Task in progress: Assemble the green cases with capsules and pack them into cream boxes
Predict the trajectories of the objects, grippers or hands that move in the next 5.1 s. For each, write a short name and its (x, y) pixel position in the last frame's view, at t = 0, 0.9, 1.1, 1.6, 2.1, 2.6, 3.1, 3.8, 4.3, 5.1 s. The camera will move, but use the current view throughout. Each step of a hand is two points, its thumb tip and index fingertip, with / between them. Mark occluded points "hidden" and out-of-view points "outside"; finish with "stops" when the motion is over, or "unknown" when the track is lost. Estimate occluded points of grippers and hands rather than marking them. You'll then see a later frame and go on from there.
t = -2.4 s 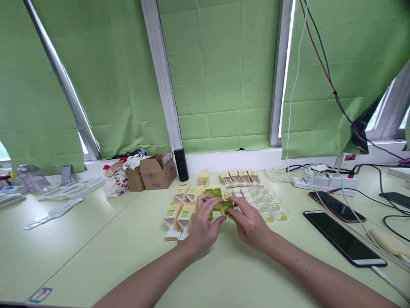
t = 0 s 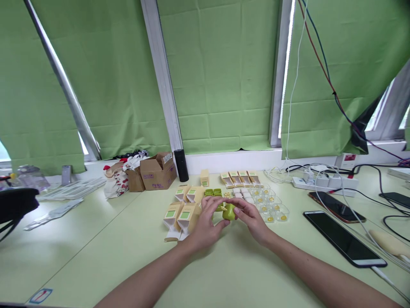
green case cap with yellow loop: (229, 211) (217, 201) (217, 201) (218, 201) (217, 201) (219, 202) (220, 203) (219, 204) (220, 204) (223, 206)
white capsule: hidden (240, 207) (240, 207) (241, 207) (234, 201) (233, 203) (236, 205) (235, 206) (232, 204) (231, 207)
left hand: (229, 219)/(229, 202) (220, 207)/(217, 196) (219, 207)/(217, 196) (219, 207)/(216, 195) (219, 207)/(217, 196) (221, 207)/(219, 197) (222, 208)/(221, 199) (223, 208)/(219, 200) (225, 208)/(220, 201) (229, 211)/(224, 200)
right hand: (234, 208)/(227, 204) (246, 211)/(239, 205) (245, 214)/(239, 205) (246, 212)/(241, 206) (235, 200)/(233, 199) (236, 202)/(234, 199) (233, 207)/(233, 201) (232, 204)/(232, 202) (230, 208)/(231, 202) (229, 208)/(228, 208)

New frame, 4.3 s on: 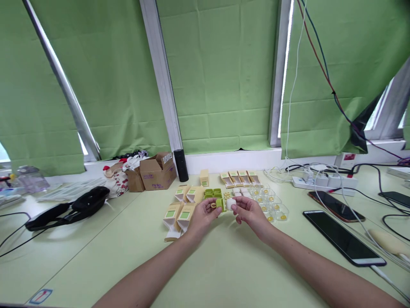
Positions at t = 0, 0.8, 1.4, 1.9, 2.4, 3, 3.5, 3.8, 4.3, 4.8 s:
left hand: (224, 208)/(220, 200) (228, 210)/(224, 200) (229, 210)/(224, 200) (230, 212)/(225, 201) (232, 213)/(225, 206) (227, 215)/(225, 197) (225, 207)/(223, 196) (227, 208)/(227, 198) (228, 208)/(230, 201) (230, 210)/(226, 200)
right hand: (230, 208)/(230, 202) (229, 207)/(227, 208) (228, 208)/(228, 210) (229, 206)/(228, 210) (229, 207)/(225, 199) (231, 205)/(232, 203) (225, 211)/(229, 207) (227, 216)/(223, 202) (229, 215)/(222, 207) (230, 214)/(221, 206)

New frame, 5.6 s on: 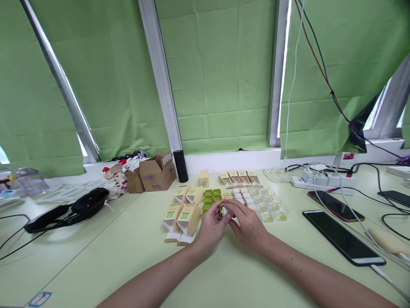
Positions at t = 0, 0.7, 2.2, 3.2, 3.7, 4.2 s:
white capsule: (225, 211) (225, 211) (229, 203) hidden hidden hidden
left hand: (233, 213)/(228, 200) (233, 212)/(229, 202) (223, 205)/(220, 198) (223, 215)/(230, 201) (226, 216)/(228, 199) (228, 213)/(223, 202)
right hand: (231, 215)/(223, 204) (232, 215)/(222, 208) (230, 211)/(230, 199) (232, 202)/(230, 200) (233, 201)/(230, 207) (234, 202)/(231, 210)

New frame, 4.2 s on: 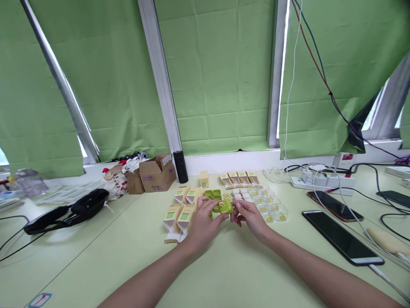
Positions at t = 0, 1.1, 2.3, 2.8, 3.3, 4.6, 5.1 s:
green case cap with yellow loop: (225, 207) (214, 199) (211, 197) (212, 199) (215, 200) (222, 205) (223, 206)
white capsule: hidden (219, 201) (215, 199) (217, 200) (220, 203) (225, 209) (226, 211)
clear case with yellow dot: (269, 218) (262, 214) (228, 208) (229, 210) (227, 211) stops
left hand: (227, 214)/(223, 202) (214, 197)/(218, 209) (210, 195)/(215, 206) (212, 196)/(216, 205) (216, 198)/(219, 206) (225, 205)/(224, 212) (225, 206)/(225, 210)
right hand: (234, 202)/(231, 211) (271, 217)/(266, 223) (230, 208)/(226, 201) (230, 208)/(233, 204) (230, 212)/(231, 204) stops

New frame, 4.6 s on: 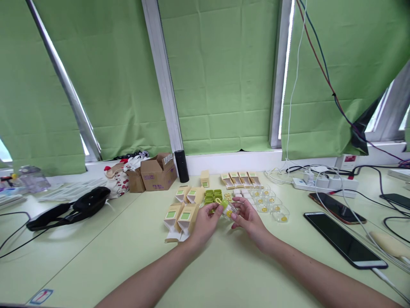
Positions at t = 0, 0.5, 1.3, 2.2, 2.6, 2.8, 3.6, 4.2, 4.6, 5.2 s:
green case cap with yellow loop: (224, 205) (225, 206) (226, 208) (229, 207) (228, 206) (230, 204) (229, 206) (226, 208) (227, 210) (229, 221)
clear case with yellow dot: (229, 212) (230, 214) (229, 216) (232, 209) (233, 205) (234, 206) (234, 205) (231, 208) (231, 210) (230, 228)
left hand: (226, 204)/(225, 212) (227, 206)/(226, 210) (228, 208)/(224, 204) (231, 214)/(225, 202) (228, 214)/(224, 200) (227, 214)/(225, 202) (227, 212)/(224, 201) (233, 216)/(226, 200) (232, 219)/(226, 203) (232, 231)/(234, 218)
right hand: (231, 213)/(233, 201) (230, 215)/(232, 202) (229, 217)/(231, 204) (231, 212)/(232, 203) (237, 206)/(232, 199) (237, 205)/(235, 200) (238, 205)/(235, 197) (230, 215)/(235, 196) (230, 218)/(233, 198) (239, 204)/(241, 196)

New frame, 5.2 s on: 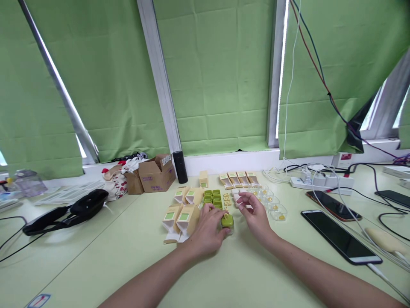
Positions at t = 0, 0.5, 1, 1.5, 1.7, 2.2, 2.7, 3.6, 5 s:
open cream box: (224, 180) (224, 180) (224, 180) (220, 177) (218, 173) (209, 182) (217, 191) (224, 209) (221, 197)
left hand: (230, 231)/(232, 218) (231, 232)/(232, 220) (231, 229)/(230, 213) (217, 205)/(218, 200) (212, 196)/(212, 194) (205, 174)/(210, 181) (226, 202)/(214, 186) (221, 216)/(222, 209) (218, 195)/(212, 192)
right hand: (237, 204)/(239, 196) (236, 196)/(230, 195) (224, 191)/(224, 188) (225, 187)/(223, 183) (229, 184)/(222, 181) (232, 208)/(221, 207) (237, 204)/(236, 186) (242, 210)/(228, 203) (238, 208)/(228, 198)

